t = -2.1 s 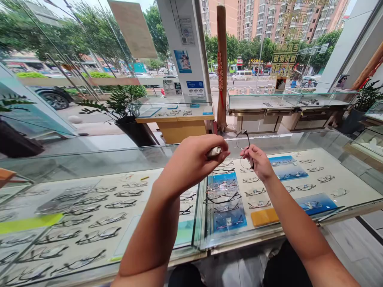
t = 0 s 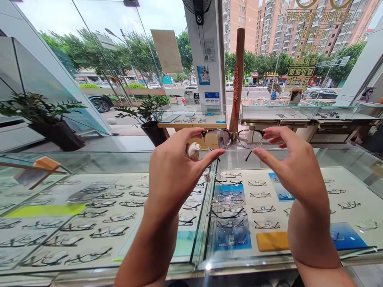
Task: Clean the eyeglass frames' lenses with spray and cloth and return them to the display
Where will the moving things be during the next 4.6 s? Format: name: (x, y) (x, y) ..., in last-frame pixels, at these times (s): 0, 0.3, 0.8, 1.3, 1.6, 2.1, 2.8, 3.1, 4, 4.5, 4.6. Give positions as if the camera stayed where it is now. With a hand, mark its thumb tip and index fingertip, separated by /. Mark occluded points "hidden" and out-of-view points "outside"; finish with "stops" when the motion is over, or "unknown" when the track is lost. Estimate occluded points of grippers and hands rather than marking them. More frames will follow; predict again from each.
black browline eyeglasses: (233, 138) (236, 134) (240, 132) (240, 132) (239, 132) (238, 132) (239, 126) (239, 126) (239, 126) (239, 125) (235, 125)
left hand: (223, 150)/(205, 132) (224, 147)/(205, 125) (228, 142)/(212, 124) (225, 140)/(211, 122) (224, 140)/(209, 125) (223, 141)/(209, 126) (222, 138)/(207, 117) (221, 139)/(207, 117) (223, 138)/(208, 118) (223, 137)/(207, 118) (222, 139)/(202, 118)
right hand: (252, 147)/(260, 134) (257, 144)/(265, 127) (260, 139)/(266, 125) (261, 139)/(267, 126) (261, 139)/(266, 126) (261, 141)/(262, 127) (262, 136)/(269, 115) (262, 138)/(269, 116) (262, 139)/(271, 113) (262, 138)/(270, 115) (259, 138)/(263, 118)

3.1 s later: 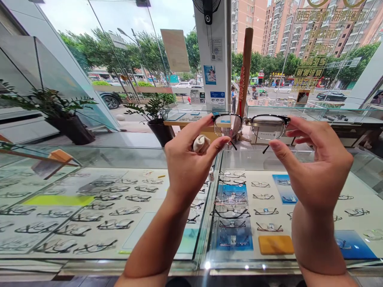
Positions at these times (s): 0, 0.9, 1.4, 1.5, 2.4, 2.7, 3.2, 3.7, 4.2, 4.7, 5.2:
black browline eyeglasses: (248, 126) (248, 126) (248, 125) (244, 125) (242, 123) (245, 123) (244, 126) (243, 126) (241, 125) (243, 126) (244, 127)
beige cleaning cloth: (201, 143) (202, 144) (201, 143) (197, 144) (194, 142) (197, 142) (195, 141) (194, 139) (190, 140) (192, 139) (195, 139)
left hand: (229, 138)/(216, 116) (231, 137)/(216, 116) (231, 137)/(216, 117) (231, 138)/(212, 116) (225, 134)/(209, 112) (225, 133)/(213, 114) (224, 134)/(214, 114) (223, 135)/(213, 115) (225, 135)/(208, 115) (225, 133)/(212, 117) (226, 136)/(214, 119)
right hand: (272, 139)/(280, 116) (272, 139)/(282, 113) (272, 138)/(282, 115) (268, 138)/(273, 118) (265, 136)/(275, 115) (263, 137)/(279, 116) (261, 140)/(277, 118) (261, 139)/(276, 118) (262, 137)/(273, 120) (261, 139)/(274, 119) (260, 141)/(277, 121)

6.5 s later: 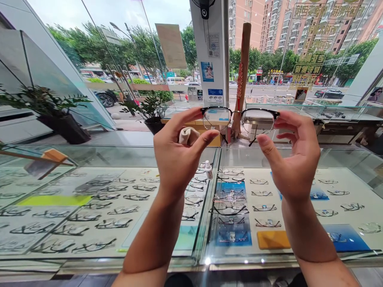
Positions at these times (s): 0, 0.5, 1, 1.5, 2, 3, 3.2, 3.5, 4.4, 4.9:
beige cleaning cloth: (188, 136) (188, 137) (185, 137) (195, 135) (193, 138) (199, 142) (201, 140) (201, 140) (201, 150) (213, 167)
left hand: (221, 133)/(204, 110) (219, 132)/(205, 113) (219, 136)/(202, 109) (224, 134)/(207, 104) (223, 134)/(195, 98) (231, 138)/(197, 103) (233, 141)/(200, 104) (232, 141)/(199, 102) (222, 133)/(195, 107) (213, 114)/(218, 123)
right hand: (259, 134)/(273, 111) (261, 133)/(273, 109) (257, 133)/(269, 113) (252, 141)/(270, 112) (255, 135)/(268, 106) (283, 120)/(274, 119) (283, 122)/(275, 120) (282, 121)/(275, 119) (276, 122)/(271, 126) (256, 142)/(252, 124)

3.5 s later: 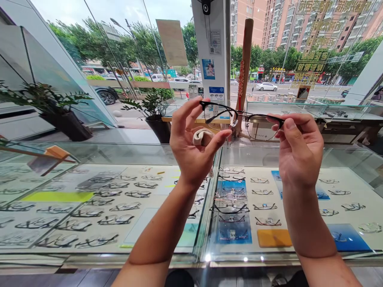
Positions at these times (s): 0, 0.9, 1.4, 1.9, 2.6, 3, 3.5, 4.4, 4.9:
black browline eyeglasses: (241, 120) (238, 123) (245, 123) (257, 135) (241, 145) (239, 167) (234, 175) (229, 180) (233, 174)
beige cleaning cloth: (202, 138) (203, 148) (214, 166) (217, 174) (191, 142) (207, 161) (211, 165) (218, 165) (220, 165)
left hand: (234, 139)/(201, 99) (224, 131)/(197, 104) (215, 111)/(219, 121) (235, 119)/(232, 138) (208, 127)/(201, 135) (215, 154)/(212, 162) (220, 156)/(214, 166) (223, 163)/(223, 164) (225, 163)/(224, 164)
right hand: (286, 120)/(278, 117) (280, 120)/(274, 124) (258, 141)/(254, 122) (242, 148)/(241, 141) (239, 156)/(243, 153) (239, 170)/(238, 171) (235, 174)/(235, 177) (227, 187)/(232, 188) (228, 181)/(231, 182)

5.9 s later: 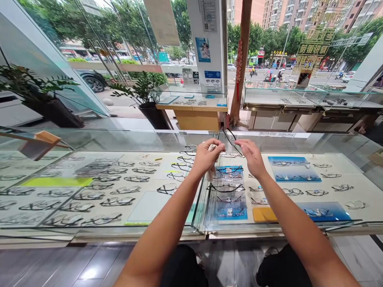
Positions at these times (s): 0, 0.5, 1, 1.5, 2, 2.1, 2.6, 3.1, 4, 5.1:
beige cleaning cloth: (212, 159) (214, 151) (223, 158) (210, 150) (208, 166) (209, 170) (216, 173) (216, 173) (216, 173) (208, 167)
thin dark-rimmed eyeglasses: (232, 142) (226, 142) (235, 149) (239, 151) (239, 150) (239, 149) (238, 149) (236, 149) (237, 145) (257, 136)
left hand: (227, 144)/(221, 149) (227, 144)/(224, 148) (229, 151)/(232, 152) (221, 142)/(220, 143) (214, 138)/(209, 137) (215, 140)/(211, 138) (231, 155)/(228, 156) (232, 160)/(230, 160) (232, 152)/(226, 155) (213, 138)/(209, 143)
right hand: (241, 143)/(231, 143) (235, 150)/(228, 146) (236, 147)/(234, 150) (239, 148)/(242, 150) (239, 150)/(240, 153) (240, 148)/(241, 151) (237, 149)/(238, 152) (236, 149)/(237, 154) (237, 146)/(238, 149) (259, 134)/(259, 137)

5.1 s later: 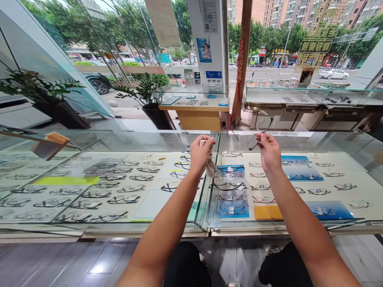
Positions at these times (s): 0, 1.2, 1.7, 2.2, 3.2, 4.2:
beige cleaning cloth: (210, 166) (210, 162) (217, 167) (213, 173) (211, 174) hidden
thin dark-rimmed eyeglasses: (257, 136) (258, 135) (254, 139) (247, 144) (231, 155) (240, 149)
small white spray bottle: (203, 144) (206, 136) (212, 140) (212, 148) (219, 153) (227, 159)
left hand: (215, 137)/(211, 142) (213, 136)/(210, 136) (214, 136)/(214, 134) (217, 144)/(212, 147) (223, 144)/(216, 161) (235, 155)/(221, 163)
right hand: (259, 133)/(259, 136) (259, 133)/(259, 138) (258, 134)/(259, 138) (247, 142)/(247, 145) (229, 157)/(232, 161) (240, 147)/(241, 150)

